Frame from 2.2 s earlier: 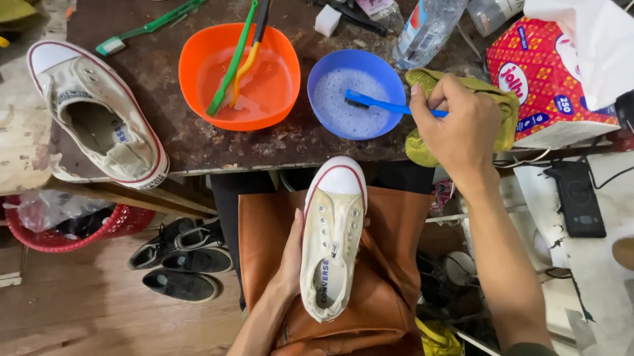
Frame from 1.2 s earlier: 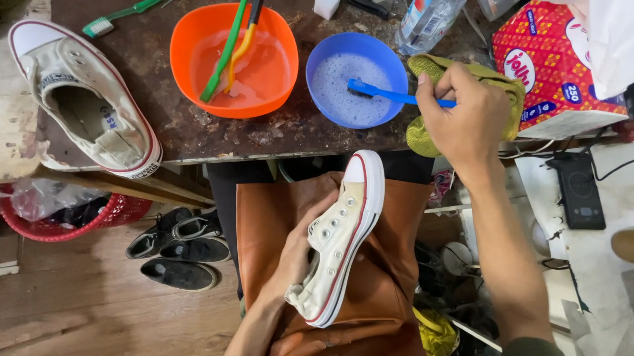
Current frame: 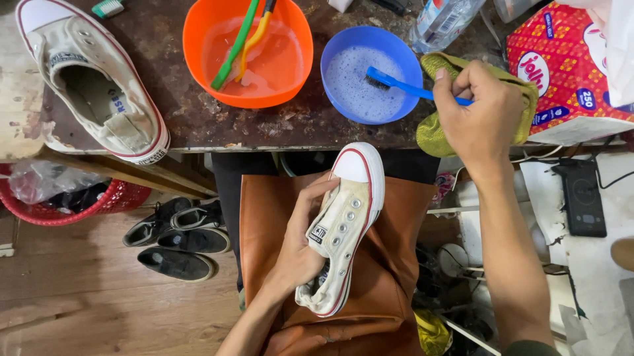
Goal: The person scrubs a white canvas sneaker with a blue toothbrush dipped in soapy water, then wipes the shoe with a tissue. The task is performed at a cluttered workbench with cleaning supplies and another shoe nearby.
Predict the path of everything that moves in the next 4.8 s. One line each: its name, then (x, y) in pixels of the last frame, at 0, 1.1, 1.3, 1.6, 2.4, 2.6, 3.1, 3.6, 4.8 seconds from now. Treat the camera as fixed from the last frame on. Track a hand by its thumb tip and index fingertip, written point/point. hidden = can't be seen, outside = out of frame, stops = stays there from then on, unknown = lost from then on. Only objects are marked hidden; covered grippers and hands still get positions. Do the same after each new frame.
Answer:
white canvas sneaker: (343, 229) (342, 243) (348, 247) (350, 244) (351, 244) (344, 235) (339, 228) (343, 227) (336, 233)
blue toothbrush: (417, 91) (390, 201) (400, 194) (415, 188) (384, 229) (412, 183) (386, 190) (389, 195) (376, 216)
left hand: (347, 222)/(337, 182) (344, 232)/(338, 165) (345, 238)/(345, 169) (360, 234)/(354, 175) (352, 242)/(351, 181) (346, 233)/(337, 173) (315, 264)/(311, 164) (342, 258)/(314, 165) (327, 222)/(325, 159)
right hand: (439, 71)/(458, 106) (415, 156)/(428, 171) (423, 150)/(431, 164) (434, 148)/(453, 157) (417, 169)/(430, 184) (433, 142)/(450, 159) (412, 150)/(423, 172) (414, 155)/(427, 179) (406, 173)/(424, 199)

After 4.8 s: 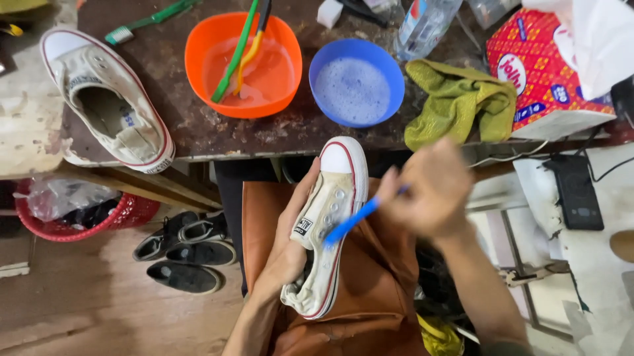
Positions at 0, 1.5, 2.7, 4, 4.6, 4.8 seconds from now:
white canvas sneaker: (328, 227) (336, 235) (321, 216) stops
blue toothbrush: (366, 211) (363, 233) (366, 208) (356, 225) (368, 192) (354, 216)
left hand: (319, 216)/(316, 160) (330, 231)/(339, 172) (323, 254)/(284, 165) (350, 243)/(284, 161) (340, 231)/(283, 164) (343, 229)/(281, 163)
right hand: (391, 169)/(409, 192) (381, 192)/(390, 198) (386, 167)/(401, 184) (374, 178)/(389, 193) (390, 155)/(409, 171) (375, 171)/(393, 188)

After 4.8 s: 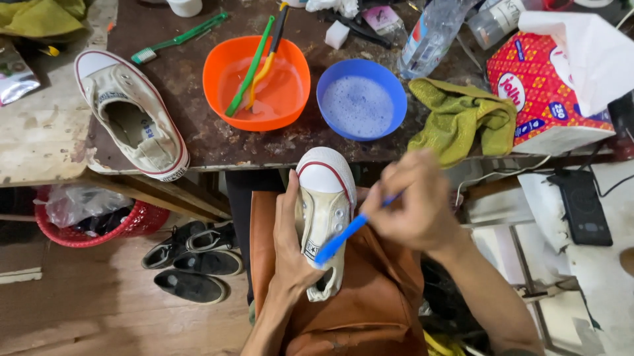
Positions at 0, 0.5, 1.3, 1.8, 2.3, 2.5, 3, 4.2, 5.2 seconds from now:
white canvas sneaker: (325, 222) (326, 225) (321, 223) (317, 222) (312, 227) (313, 232) (312, 230) (331, 237) (335, 230)
blue toothbrush: (357, 224) (370, 200) (355, 217) (360, 203) (426, 84) (390, 86) (387, 90) (364, 216) (356, 243)
left hand: (346, 237)/(288, 172) (344, 247)/(290, 175) (340, 235)/(285, 171) (337, 236)/(281, 171) (320, 216)/(284, 171) (322, 219)/(285, 174) (322, 216)/(286, 173) (344, 236)/(312, 174) (358, 248)/(313, 175)
right hand: (378, 182)/(395, 197) (401, 159)/(419, 182) (380, 179)/(397, 204) (389, 160)/(403, 190) (448, 50)/(466, 73) (413, 57)/(428, 76) (404, 70)/(424, 90) (379, 168)/(397, 190) (380, 197)/(396, 222)

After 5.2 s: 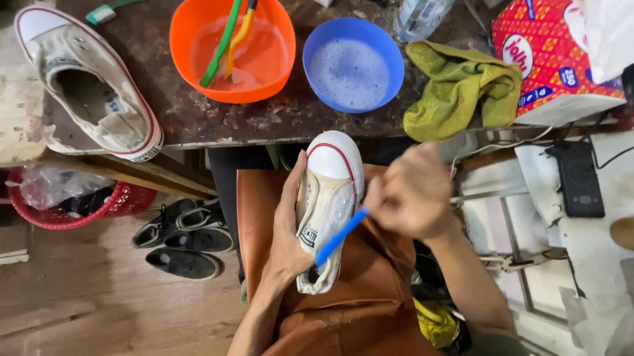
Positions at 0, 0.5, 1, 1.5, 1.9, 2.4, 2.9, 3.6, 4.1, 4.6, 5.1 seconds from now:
white canvas sneaker: (328, 212) (325, 216) (329, 225) (337, 228) (339, 231) (340, 237) (338, 235) (336, 236) (334, 239) (335, 240) (338, 236)
blue toothbrush: (351, 225) (366, 202) (356, 233) (367, 225) (370, 232) (388, 225) (368, 243) (360, 258) (399, 222) (357, 249) (402, 203)
left hand: (353, 230)/(302, 152) (335, 225)/(301, 153) (332, 227)/(319, 160) (332, 218)/(325, 161) (339, 220)/(337, 164) (352, 229)/(343, 169) (348, 225)/(340, 168) (352, 231)/(341, 174) (348, 235)/(337, 175) (350, 239)/(341, 178) (355, 226)/(339, 171)
right hand: (377, 175)/(393, 202) (393, 157)/(411, 183) (372, 189)/(398, 208) (383, 177)/(398, 198) (373, 200)/(403, 210) (403, 190)/(420, 209) (374, 207)/(399, 226) (367, 219)/(388, 233) (423, 187)/(432, 208) (372, 212)/(387, 228) (425, 165)/(436, 185)

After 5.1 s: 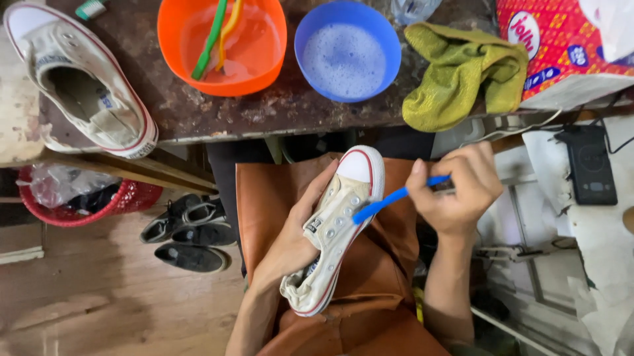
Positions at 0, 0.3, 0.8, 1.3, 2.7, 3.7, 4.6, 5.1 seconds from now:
white canvas sneaker: (335, 229) (332, 228) (333, 229) (337, 220) (324, 198) (335, 213) (342, 211) (339, 208)
blue toothbrush: (399, 195) (394, 192) (363, 230) (382, 210) (383, 199) (383, 192) (395, 188) (372, 214)
left hand: (351, 219)/(335, 163) (345, 214)/(332, 161) (347, 218)/(334, 160) (356, 223)/(318, 151) (349, 210)/(280, 144) (356, 223)/(317, 144) (364, 214)/(336, 134) (352, 214)/(324, 133)
right hand: (422, 155)/(434, 176) (412, 151)/(430, 174) (376, 189)/(398, 206) (407, 169)/(422, 197) (422, 160)/(424, 193) (413, 148)/(432, 168) (410, 139)/(442, 154) (381, 161)/(408, 172)

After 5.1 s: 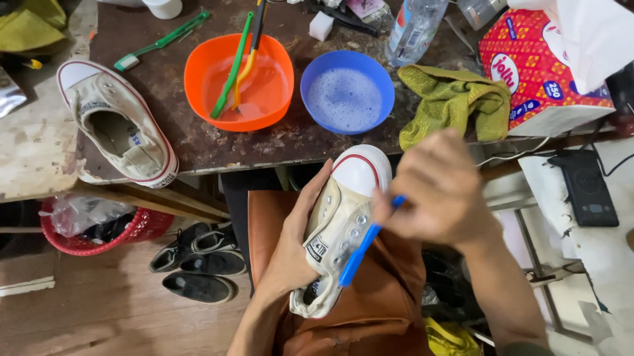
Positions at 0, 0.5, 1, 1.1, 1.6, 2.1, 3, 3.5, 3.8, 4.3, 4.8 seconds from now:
white canvas sneaker: (342, 230) (322, 232) (312, 225) (310, 228) (317, 219) (331, 211) (340, 193) (333, 189) (325, 184) (328, 171) (334, 167)
blue toothbrush: (371, 235) (353, 221) (344, 196) (329, 230) (351, 195) (364, 200) (387, 174) (380, 178) (362, 185) (370, 160) (390, 140)
left hand: (354, 236)/(327, 164) (340, 235)/(334, 157) (314, 235)/(327, 149) (306, 240)/(331, 148) (306, 237)/(340, 137) (341, 224)/(352, 133) (357, 201)/(345, 115) (351, 200)/(320, 117) (337, 195)/(305, 119) (344, 182)/(305, 115) (348, 184)/(310, 117)
right hand: (377, 187)/(402, 197) (369, 161)/(390, 178) (356, 129)/(382, 148) (344, 176)/(370, 192) (363, 127)/(384, 142) (379, 139)/(401, 157) (416, 117)/(431, 139) (410, 126)/(420, 145) (387, 132)/(403, 156) (397, 110)/(413, 136) (424, 96)/(434, 117)

